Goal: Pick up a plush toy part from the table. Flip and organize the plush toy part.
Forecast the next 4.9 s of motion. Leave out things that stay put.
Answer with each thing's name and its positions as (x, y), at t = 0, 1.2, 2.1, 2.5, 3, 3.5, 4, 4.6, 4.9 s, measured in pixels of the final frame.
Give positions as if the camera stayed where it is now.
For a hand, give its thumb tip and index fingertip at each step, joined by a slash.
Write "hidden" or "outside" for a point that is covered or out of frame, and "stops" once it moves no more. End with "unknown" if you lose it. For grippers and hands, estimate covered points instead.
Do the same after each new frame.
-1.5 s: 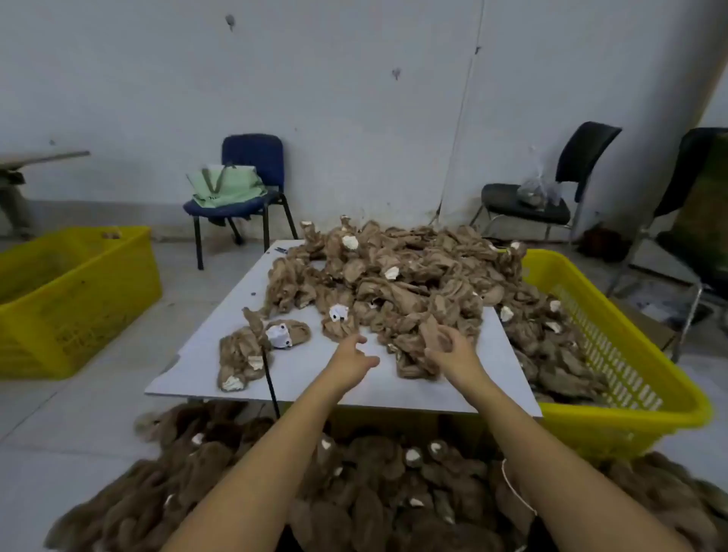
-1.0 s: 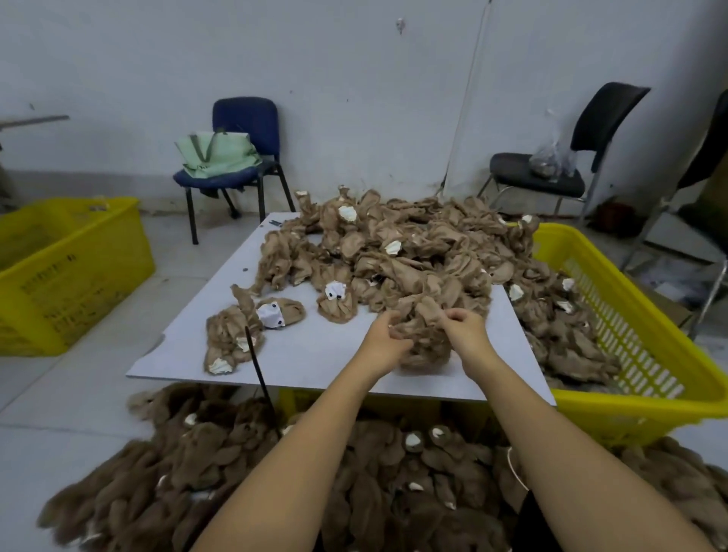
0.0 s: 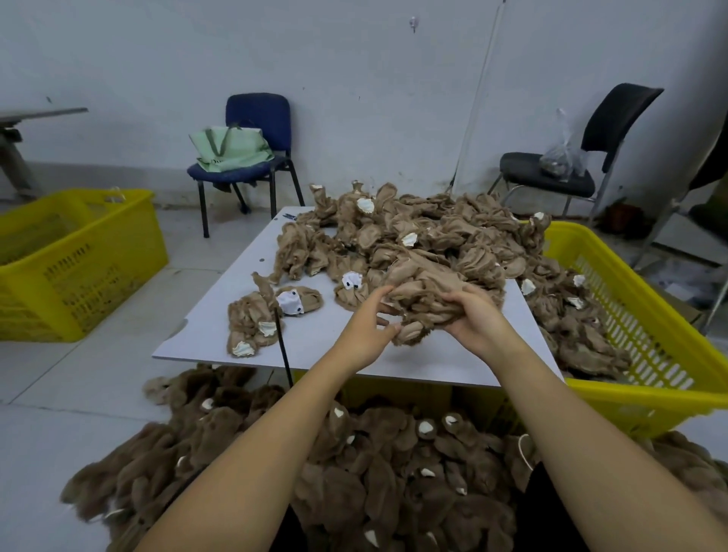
brown plush toy skin: (421, 300) (373, 298) (413, 276) (414, 286) (404, 287) (401, 292) (408, 288) (425, 294) (426, 306)
thin black rod: (286, 362) (320, 413) (371, 423) (374, 427) (380, 402) (385, 411) stops
left hand: (401, 321)/(398, 287) (336, 318)/(332, 328) (414, 299)/(427, 300) (411, 310)/(407, 331) (388, 300)/(396, 315) (402, 321)/(416, 325) (407, 323)/(422, 328) (417, 320)/(386, 285) (415, 319)/(396, 312)
right hand: (438, 298)/(435, 288) (389, 285)/(383, 278) (415, 292)/(411, 277) (426, 293)/(427, 305) (412, 314)/(398, 326) (413, 303)/(416, 290) (426, 310)/(419, 295) (447, 297)/(440, 277) (436, 300)/(468, 298)

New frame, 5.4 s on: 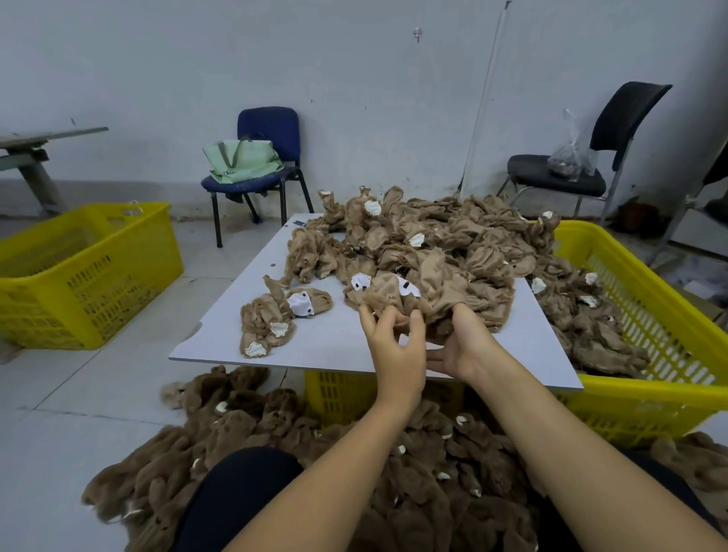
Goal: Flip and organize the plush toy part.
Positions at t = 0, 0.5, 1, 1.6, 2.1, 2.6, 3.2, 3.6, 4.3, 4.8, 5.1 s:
brown plush toy skin: (427, 297) (420, 293) (431, 290) (424, 278) (432, 275) (444, 264) (426, 276) (419, 278) (419, 294) stops
thin black rod: hidden hidden hidden (395, 450) (384, 438) (395, 415) (399, 402) (396, 401) (390, 408) (394, 412) (393, 401)
left hand: (415, 310)/(411, 332) (405, 302)/(369, 302) (418, 305)/(421, 299) (440, 312)/(420, 287) (424, 324)/(420, 282) (424, 313)/(393, 272) (424, 313)/(388, 244) (417, 309)/(403, 278) (417, 320)/(408, 286) (419, 331)/(416, 311) (404, 283)/(412, 307)
right hand: (438, 311)/(412, 314) (426, 315)/(407, 303) (443, 280)/(429, 276) (413, 276)/(403, 283) (428, 291)/(413, 292) (427, 294)/(438, 282) (427, 321)/(431, 307) (425, 318)/(431, 296) (414, 321)/(416, 285) (422, 293)/(438, 316) (420, 321)/(429, 294)

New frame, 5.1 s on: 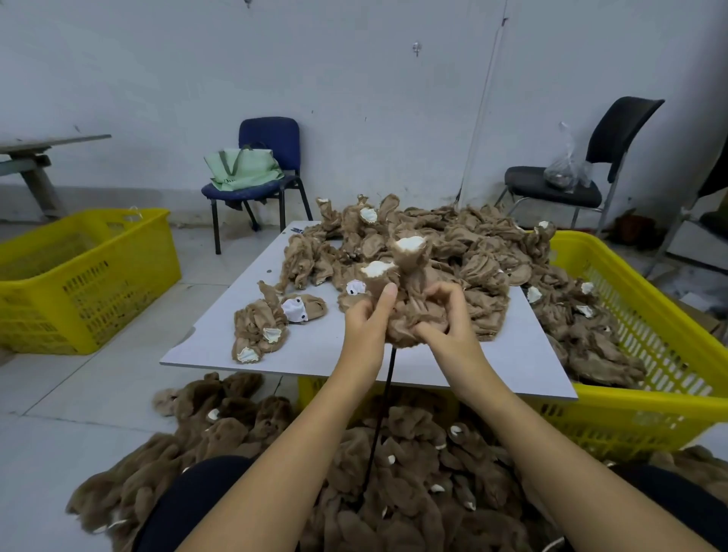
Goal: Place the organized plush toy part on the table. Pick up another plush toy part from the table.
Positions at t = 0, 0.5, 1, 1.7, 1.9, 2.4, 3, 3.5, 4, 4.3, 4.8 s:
brown plush toy skin: (407, 296) (404, 298) (406, 302) (427, 315) (438, 317) (426, 308) (431, 322) (428, 328) (418, 325) (419, 328) (410, 335)
thin black rod: (382, 407) (386, 410) (383, 410) (385, 410) (387, 410) (391, 408) (397, 413) (383, 414) (381, 414) stops
left hand: (395, 288)/(403, 312) (410, 307)/(402, 292) (397, 319)/(397, 304) (413, 328)/(410, 316) (416, 332)/(422, 298) (416, 328)/(412, 315) (400, 296)/(416, 324) (402, 317)/(390, 323) (397, 329)/(403, 306) (387, 332)/(407, 316) (392, 305)/(396, 300)
right hand: (411, 327)/(420, 300) (408, 285)/(406, 296) (424, 316)/(413, 303) (431, 304)/(421, 301) (424, 290)/(420, 301) (413, 295)/(417, 279) (429, 298)/(432, 289) (418, 311)/(424, 311) (420, 327)/(405, 296) (417, 314)/(410, 302) (410, 316)/(406, 307)

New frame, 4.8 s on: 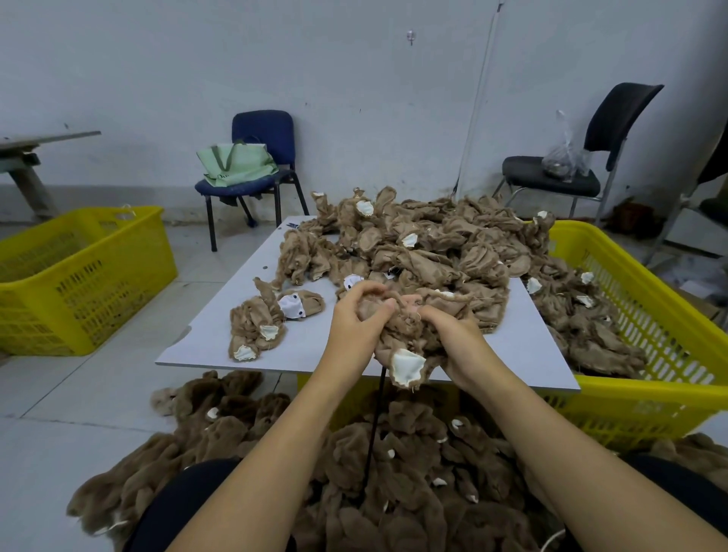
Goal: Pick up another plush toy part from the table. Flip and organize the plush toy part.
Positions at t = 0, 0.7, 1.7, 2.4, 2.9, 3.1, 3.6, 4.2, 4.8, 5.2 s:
brown plush toy skin: (409, 330) (399, 338) (416, 329) (416, 330) (421, 333) (411, 333) (425, 314) (435, 301) (389, 286) (406, 277)
thin black rod: (377, 413) (369, 429) (393, 430) (396, 436) (399, 434) (394, 433) (396, 418) (394, 417) (389, 415) (386, 411)
left hand: (390, 300)/(394, 294) (370, 301)/(377, 308) (387, 292)/(414, 302) (416, 318)/(405, 297) (410, 309)/(411, 295) (402, 304)/(397, 306) (394, 280)/(397, 273) (424, 318)/(410, 284) (396, 295)/(405, 309) (415, 325)/(415, 301)
right hand: (408, 310)/(404, 301) (398, 298)/(377, 311) (400, 305)/(391, 297) (406, 316)/(394, 309) (404, 308)/(387, 308) (410, 287)/(384, 299) (432, 271)/(399, 287) (467, 291)/(444, 297) (400, 311)/(402, 274) (409, 303)/(410, 292)

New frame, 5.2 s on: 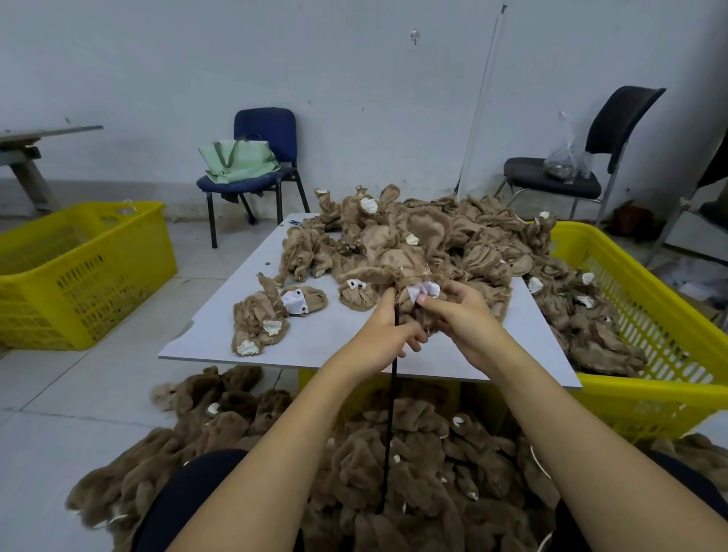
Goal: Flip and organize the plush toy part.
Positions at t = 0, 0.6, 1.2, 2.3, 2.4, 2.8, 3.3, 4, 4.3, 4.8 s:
brown plush toy skin: (412, 273) (439, 247) (407, 255) (414, 284) (412, 286) (415, 294) (431, 289) (432, 307) (428, 310) (439, 320)
thin black rod: (391, 405) (395, 418) (397, 416) (399, 411) (399, 412) (406, 415) stops
left hand: (421, 320)/(421, 297) (421, 308)/(386, 265) (418, 317)/(426, 315) (413, 296)/(403, 288) (411, 299)/(399, 292) (430, 318)/(415, 277) (412, 311)/(415, 303) (426, 313)/(438, 302) (415, 314)/(415, 304) (409, 330)/(441, 295)
right hand: (414, 298)/(415, 288) (429, 266)/(448, 244) (397, 287)/(410, 259) (407, 330)/(401, 302) (415, 329)/(408, 312) (424, 290)/(420, 285) (438, 307)/(448, 220) (441, 276)/(437, 285) (435, 284)/(434, 298) (440, 297)/(440, 300)

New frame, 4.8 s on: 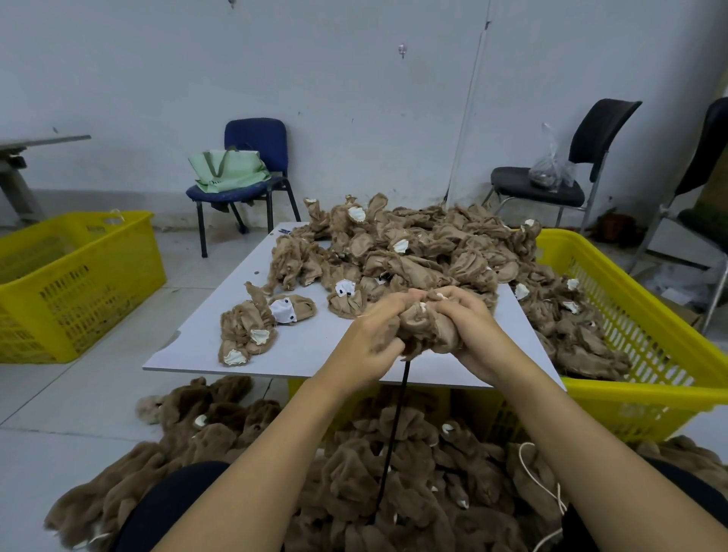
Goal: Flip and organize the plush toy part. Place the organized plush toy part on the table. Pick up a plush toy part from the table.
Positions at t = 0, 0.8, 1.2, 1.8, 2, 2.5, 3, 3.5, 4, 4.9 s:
brown plush toy skin: (423, 327) (408, 327) (411, 328) (410, 329) (412, 332) (405, 329) (407, 332) (411, 336) (410, 335) (400, 349)
thin black rod: (396, 423) (387, 428) (387, 429) (387, 429) (386, 429) (384, 432) (383, 432) (387, 432) (387, 432) (381, 440)
left hand: (393, 337)/(424, 302) (400, 310)/(398, 296) (386, 320)/(396, 297) (396, 302)/(391, 296) (396, 304)/(394, 298) (398, 326)/(394, 288) (391, 329)/(398, 312) (394, 305)/(400, 293) (385, 312)/(394, 305) (388, 339)/(388, 315)
right hand: (424, 304)/(424, 307) (402, 311)/(406, 298) (411, 302)/(416, 296) (423, 308)/(409, 305) (400, 306)/(403, 315) (403, 333)/(403, 309) (404, 331)/(398, 304) (405, 306)/(400, 300) (397, 307)/(404, 300) (400, 344)/(393, 308)

